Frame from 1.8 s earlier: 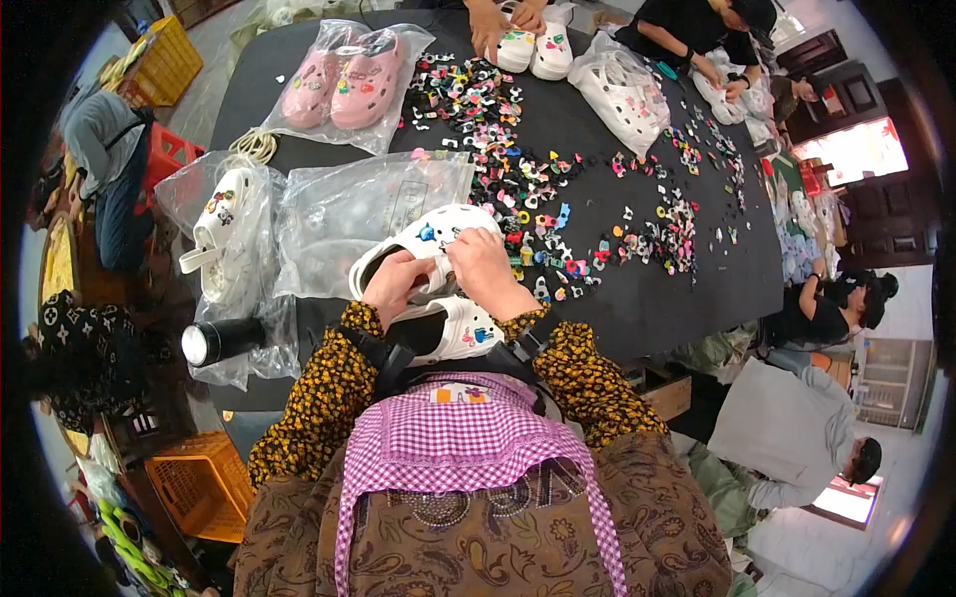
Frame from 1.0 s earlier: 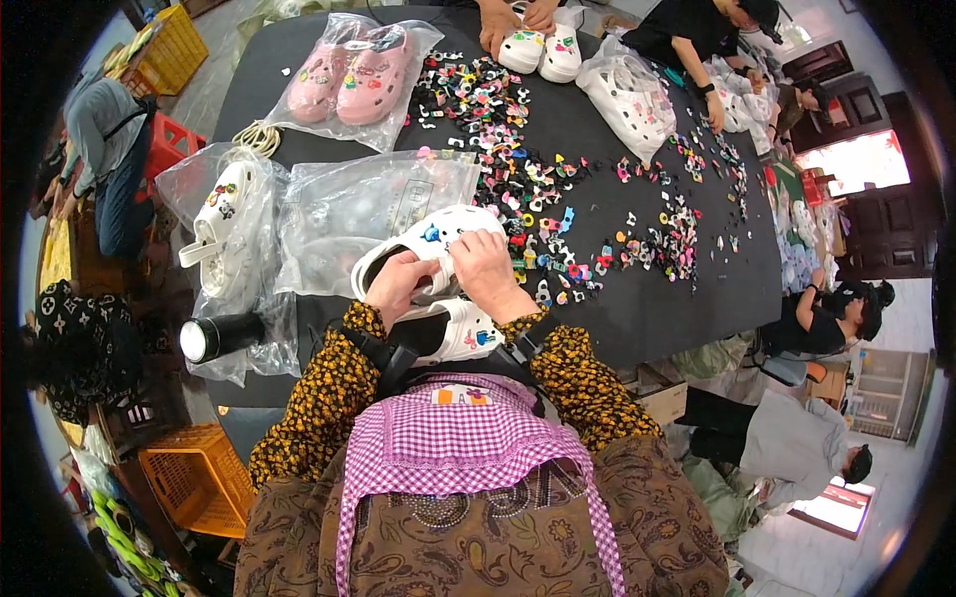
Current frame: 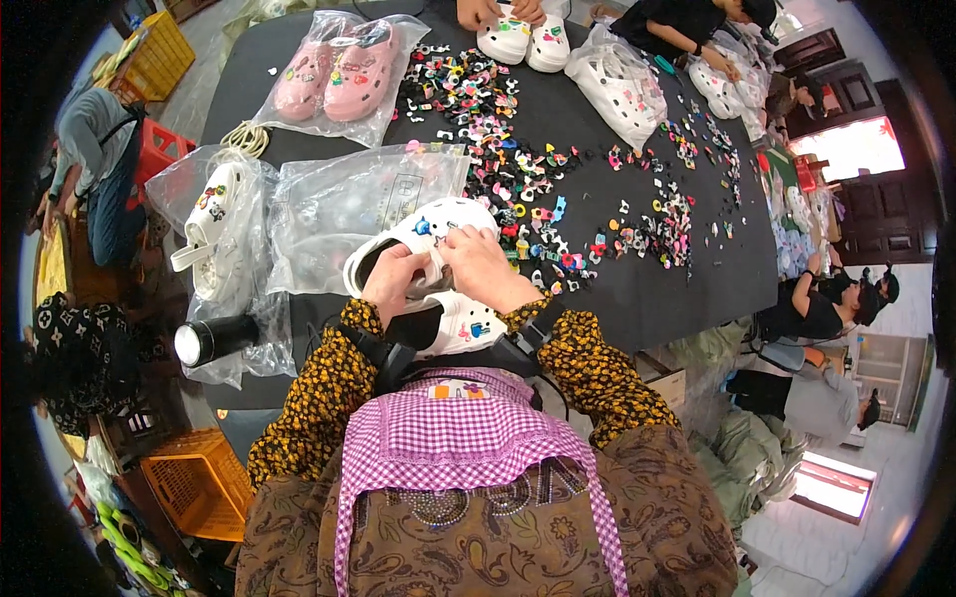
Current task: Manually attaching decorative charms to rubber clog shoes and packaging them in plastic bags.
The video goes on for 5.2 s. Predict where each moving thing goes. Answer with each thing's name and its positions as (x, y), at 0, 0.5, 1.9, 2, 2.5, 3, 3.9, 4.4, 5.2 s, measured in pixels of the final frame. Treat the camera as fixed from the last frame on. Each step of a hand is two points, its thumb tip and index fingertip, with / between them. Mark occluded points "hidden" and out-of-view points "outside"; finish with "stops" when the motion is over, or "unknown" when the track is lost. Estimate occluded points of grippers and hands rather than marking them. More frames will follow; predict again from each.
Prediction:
white clog with star charm: (427, 233) (432, 242) (511, 224) (521, 228) (570, 247) stops
white clog with blue and pink charms: (454, 324) (454, 324) (467, 300) (478, 300) (514, 312) stops
clear plastic bag: (358, 209) (358, 209) (344, 200) (353, 192) (407, 238) (474, 287) (517, 222) (496, 255) (509, 269)
left hand: (426, 256)/(431, 258) (370, 258)/(375, 250) (273, 230)/(272, 220) (273, 217)/(268, 185) (297, 296)/(282, 302) (290, 220)/(276, 207) (375, 169)/(362, 137) (419, 232)/(425, 224) (382, 195)/(407, 177)
right hand: (456, 262)/(446, 253) (510, 261)/(504, 253) (483, 256)/(484, 250) (495, 254)/(498, 245) (522, 244)/(569, 147) (544, 332)/(487, 259) (580, 247)/(571, 225) (569, 266)/(560, 246) (619, 276)/(609, 275)

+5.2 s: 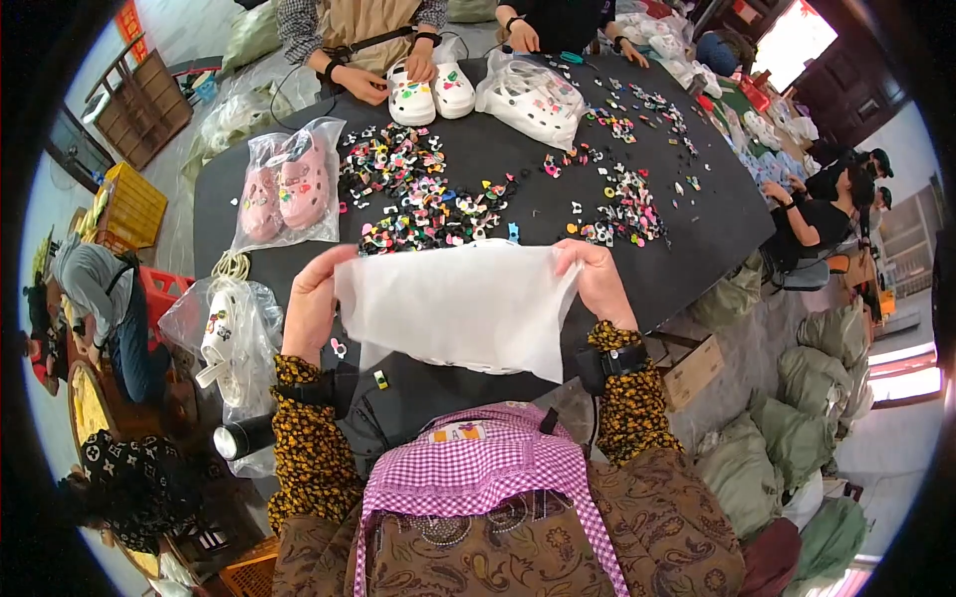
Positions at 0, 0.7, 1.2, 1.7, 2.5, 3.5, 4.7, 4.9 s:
white clog with blue and pink charms: (498, 342) (498, 342) (498, 342) (498, 342) (498, 342) (498, 342) (478, 337) (466, 333)
clear plastic bag: (460, 306) (408, 285) (443, 303) (454, 309) (432, 303) (437, 349) (442, 323) (439, 323)
left hand: (339, 281)/(352, 260) (476, 337)/(446, 271) (420, 326)/(442, 290) (404, 302)/(399, 266) (432, 338)/(422, 292) (417, 340)/(421, 300) (415, 336)/(424, 319) (418, 337)/(425, 319)
right hand: (572, 273)/(559, 276) (457, 323)/(445, 263) (469, 322)/(476, 241) (487, 278)/(483, 261) (445, 319)/(423, 283) (460, 325)/(463, 315) (469, 322)/(479, 301) (460, 328)/(472, 298)

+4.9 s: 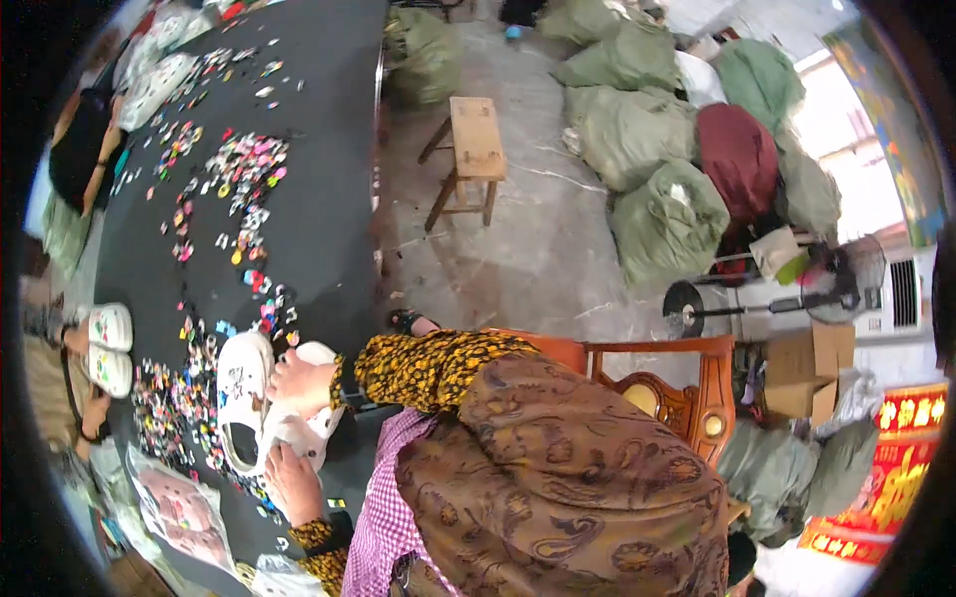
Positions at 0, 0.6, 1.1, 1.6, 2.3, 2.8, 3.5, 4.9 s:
white clog with blue and pink charms: (305, 416) (311, 413) (312, 412) (309, 407) (312, 402) (312, 404) (312, 397) (309, 416)
clear plastic bag: (291, 436) (292, 455) (294, 445) (312, 441) (311, 441) (310, 442) (310, 438) (304, 446)
left hand: (300, 461)/(285, 449) (291, 474)/(280, 453) (298, 437)/(298, 428) (308, 439)/(303, 420) (303, 445)/(297, 443) (295, 441)/(295, 433) (293, 423)/(295, 421) (296, 515)/(288, 509)
right hand: (305, 411)/(278, 391) (315, 400)/(281, 384) (318, 397)/(281, 380) (310, 397)/(272, 391) (318, 380)/(297, 348) (317, 376)/(297, 349) (318, 376)/(297, 343) (295, 360)/(282, 347)

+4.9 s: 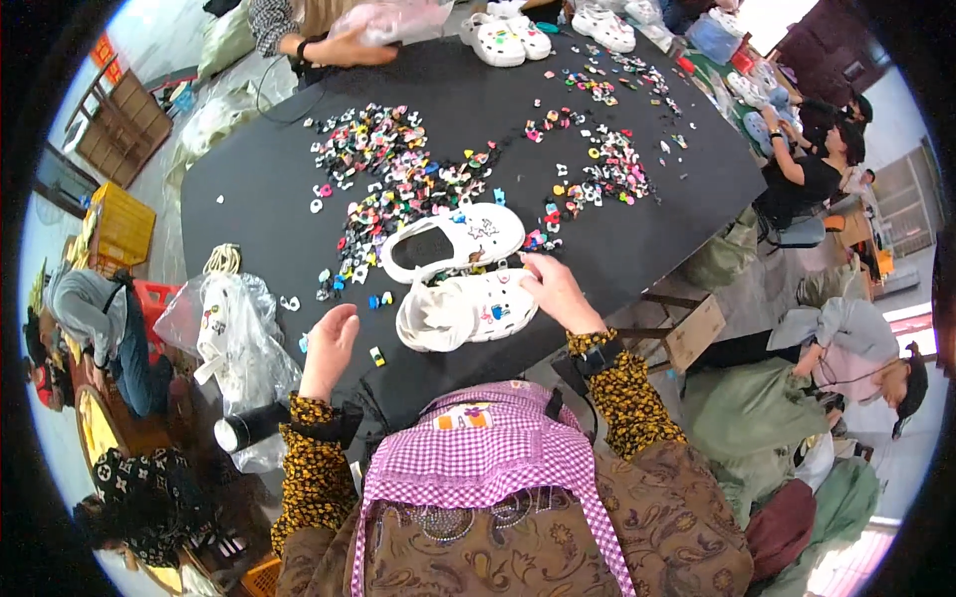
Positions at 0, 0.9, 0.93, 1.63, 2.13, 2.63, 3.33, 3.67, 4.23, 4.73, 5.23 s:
white clog with star charm: (456, 242) (459, 237) (458, 237) (514, 204) (628, 147) stops
white clog with blue and pink charms: (471, 307) (469, 308) (467, 307) (515, 271) (625, 191) stops
clear plastic bag: (441, 310) (441, 310) (440, 309) (490, 264) (607, 182) stops
green woven sack: (742, 418) (742, 418) (742, 418) (742, 418) (742, 418) (742, 418) (662, 368) (651, 362) (634, 374) stops
left hand: (357, 318)/(355, 307) (353, 393)/(360, 407) (354, 396)/(361, 410) (358, 430)/(364, 440) (341, 437)/(347, 440) (342, 413)/(346, 413) (336, 368)/(339, 362) (374, 349)/(372, 346) (371, 355)/(371, 351) stops
right hand: (525, 280)/(526, 262) (464, 277)/(453, 261) (461, 278)/(451, 262) (519, 230)/(519, 223) (649, 153)/(643, 140) (643, 342)/(644, 334) (548, 401)/(545, 402) (607, 407)/(607, 406) (616, 466)/(615, 469) (606, 444)/(610, 443) (622, 450)/(621, 456)

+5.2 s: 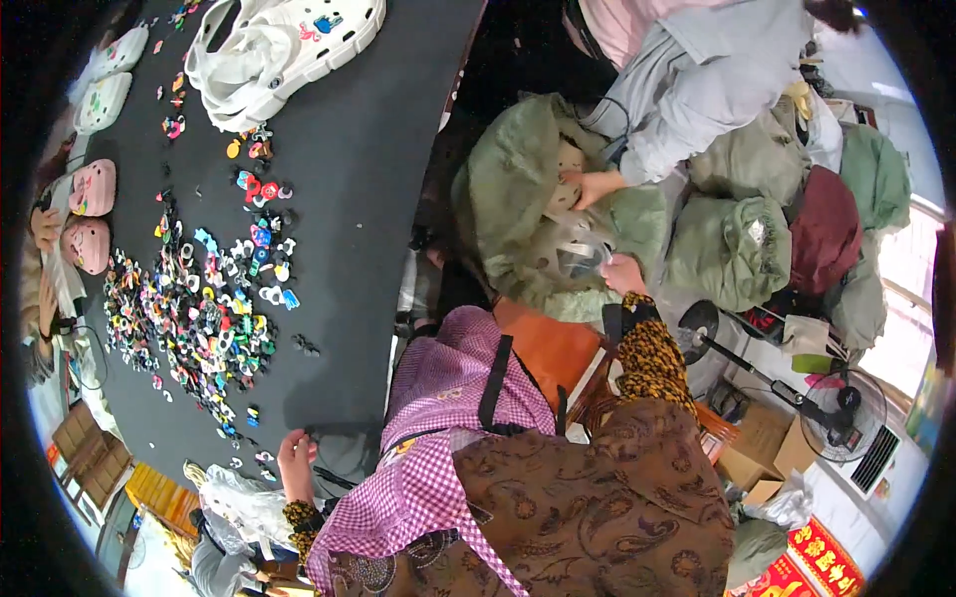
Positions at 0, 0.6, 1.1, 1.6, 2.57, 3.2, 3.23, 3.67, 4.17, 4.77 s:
white clog with purple and yellow charms: (580, 263) (585, 258) (518, 313) (242, 502) (255, 440) (263, 444) (262, 446) (263, 444) (269, 427) (276, 389)
white clog with heart and ring charms: (580, 236) (593, 207) (452, 162) (173, 472) (204, 416) (211, 409) (210, 410) (210, 411) (217, 388) (217, 353)
clear plastic bag: (580, 251) (598, 236) (463, 329) (202, 558) (212, 425) (227, 422) (226, 424) (229, 429) (236, 412) (237, 380)
left hand: (301, 440)/(302, 432) (300, 443)/(301, 432) (329, 482)/(332, 474) (418, 480)/(425, 478) (461, 496)/(461, 493) (273, 379)/(276, 376) (272, 380)/(275, 377) (281, 413)/(284, 410) (306, 451)/(309, 449) (309, 477)/(325, 482)
right hand: (600, 267)/(604, 274) (653, 239)/(650, 233) (788, 188)/(795, 182) (116, 466)/(111, 457) (264, 385)/(240, 379) (295, 422)/(293, 421) (296, 425)/(295, 425) (311, 424)/(309, 436) (274, 394)/(252, 386) (273, 333)/(262, 321)

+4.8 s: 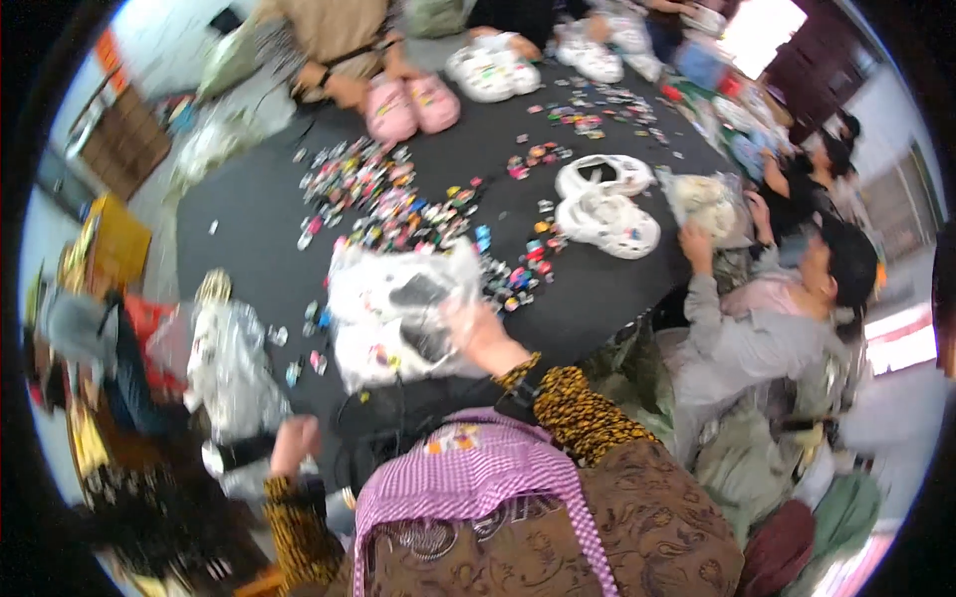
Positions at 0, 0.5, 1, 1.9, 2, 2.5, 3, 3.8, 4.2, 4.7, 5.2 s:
white clog with purple and yellow charms: (396, 351) (403, 351) (401, 350) (378, 319) (379, 329) (407, 285) (455, 280) (367, 306) (358, 326) (344, 323) (351, 319)
white clog with heart and ring charms: (396, 287) (388, 295) (383, 292) (391, 256) (394, 256) (433, 349) (476, 211) (419, 269) (409, 312) (413, 320) (411, 321)
clear plastic bag: (403, 313) (397, 319) (390, 315) (344, 325) (341, 332) (331, 337) (328, 352) (282, 363) stops
left hand: (313, 422)/(315, 440) (348, 358)/(341, 356) (333, 355)/(338, 362) (290, 296)/(277, 272) (304, 287)/(296, 259) (278, 306)/(282, 315) (245, 329)/(239, 326) (365, 317)/(344, 288) (344, 339)/(337, 311) (384, 349)/(362, 341) (371, 340)/(368, 341)
right hand: (448, 325)/(448, 312) (443, 306)/(446, 312) (446, 307)/(438, 301) (472, 315)/(453, 305) (466, 321)/(445, 310) (503, 291)/(488, 283) (527, 267)/(528, 253) (415, 334)/(417, 319) (396, 391)/(382, 375) (445, 286)/(439, 277) (439, 299)/(433, 287)

